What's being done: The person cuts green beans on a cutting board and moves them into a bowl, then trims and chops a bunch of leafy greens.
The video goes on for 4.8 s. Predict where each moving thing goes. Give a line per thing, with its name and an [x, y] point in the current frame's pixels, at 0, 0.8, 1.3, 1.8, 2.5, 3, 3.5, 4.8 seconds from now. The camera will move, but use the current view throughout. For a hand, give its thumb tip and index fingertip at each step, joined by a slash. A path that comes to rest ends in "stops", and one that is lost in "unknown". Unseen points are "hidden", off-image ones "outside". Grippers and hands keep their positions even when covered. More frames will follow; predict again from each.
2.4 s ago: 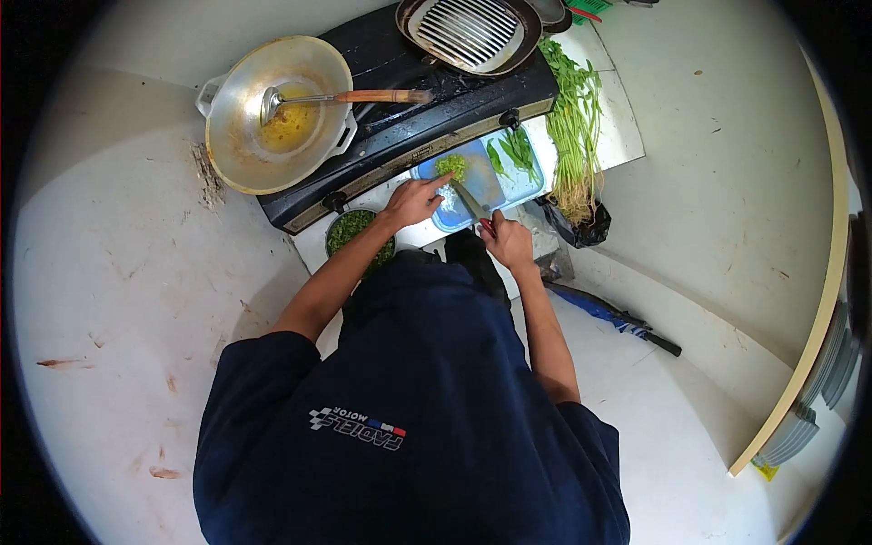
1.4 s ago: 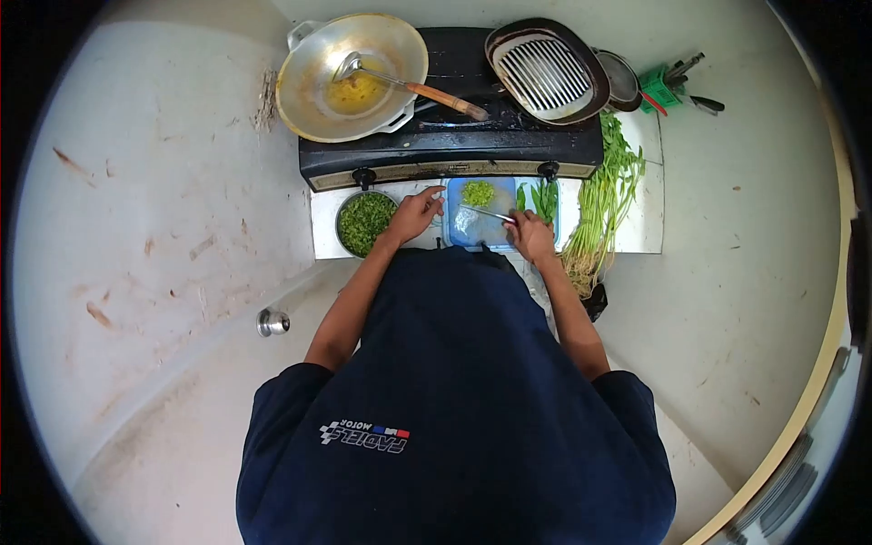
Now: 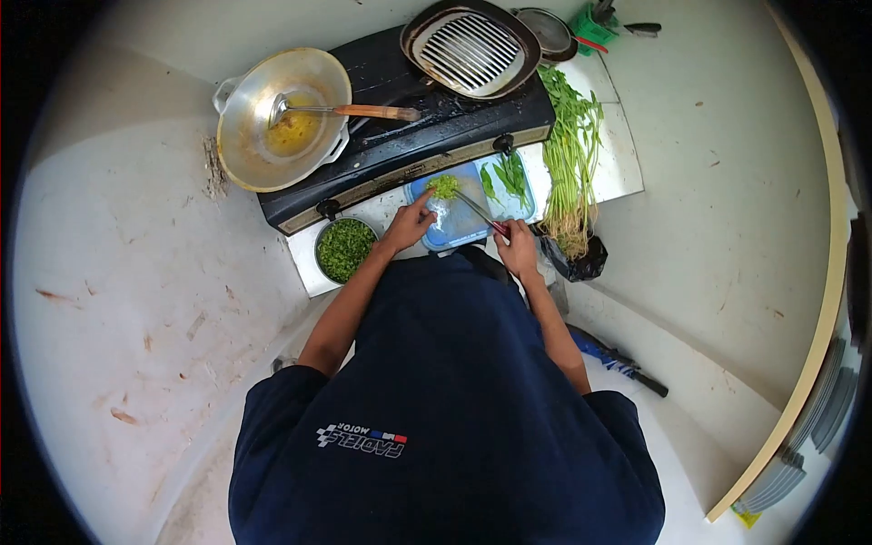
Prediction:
kitchen knife with red handle: [484, 215] [542, 245] [563, 251] [562, 243] [570, 240] [565, 241] [570, 236] [563, 221]
left hand: [435, 217]/[433, 189] [503, 211]/[508, 197] [527, 198]/[539, 194] [516, 185]/[527, 180] [525, 203]/[530, 201] [524, 203]/[527, 200] [524, 198]/[526, 195] [520, 172]/[520, 169]
right hand: [497, 233]/[504, 227] [543, 258]/[548, 262] [561, 264]/[564, 265] [561, 257]/[564, 258] [567, 253]/[568, 256] [564, 254]/[565, 257] [568, 247]/[569, 252] [564, 241]/[564, 238]

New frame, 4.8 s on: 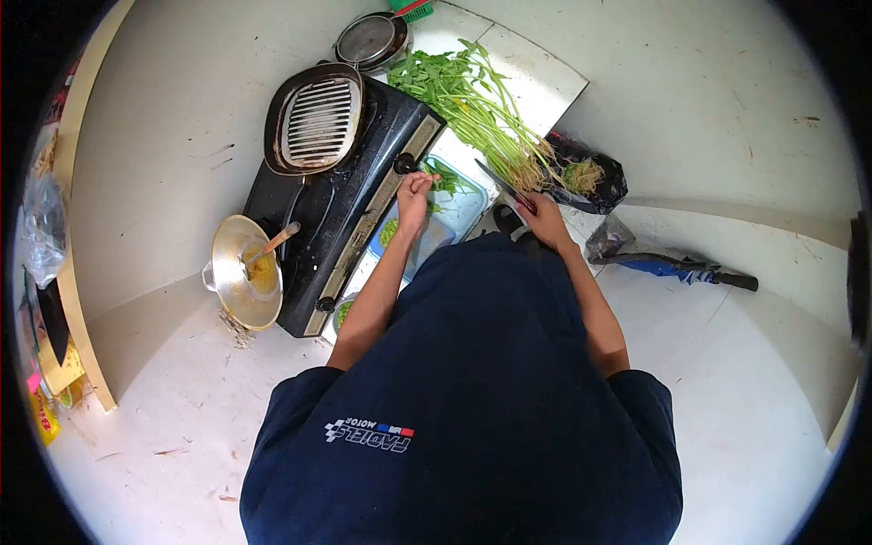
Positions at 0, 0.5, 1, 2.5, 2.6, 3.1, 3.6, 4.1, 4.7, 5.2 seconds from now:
kitchen knife with red handle: [507, 187] [505, 183] [462, 135] [441, 230] [439, 229] [420, 244] stops
thin green stem: [431, 174] [433, 170] [446, 171] [411, 276] [408, 273] [390, 269] [395, 261] stops
left hand: [430, 179]/[430, 176] [434, 177]/[433, 169] [439, 181]/[435, 174] [411, 286]/[409, 282] [408, 282]/[406, 278] [395, 281]/[391, 276] [397, 273]/[394, 265] stops
right hand: [518, 207]/[523, 200] [515, 205]/[522, 201] [461, 171]/[468, 165] [453, 234]/[463, 224] [452, 232]/[463, 221] [429, 246]/[438, 234] stops

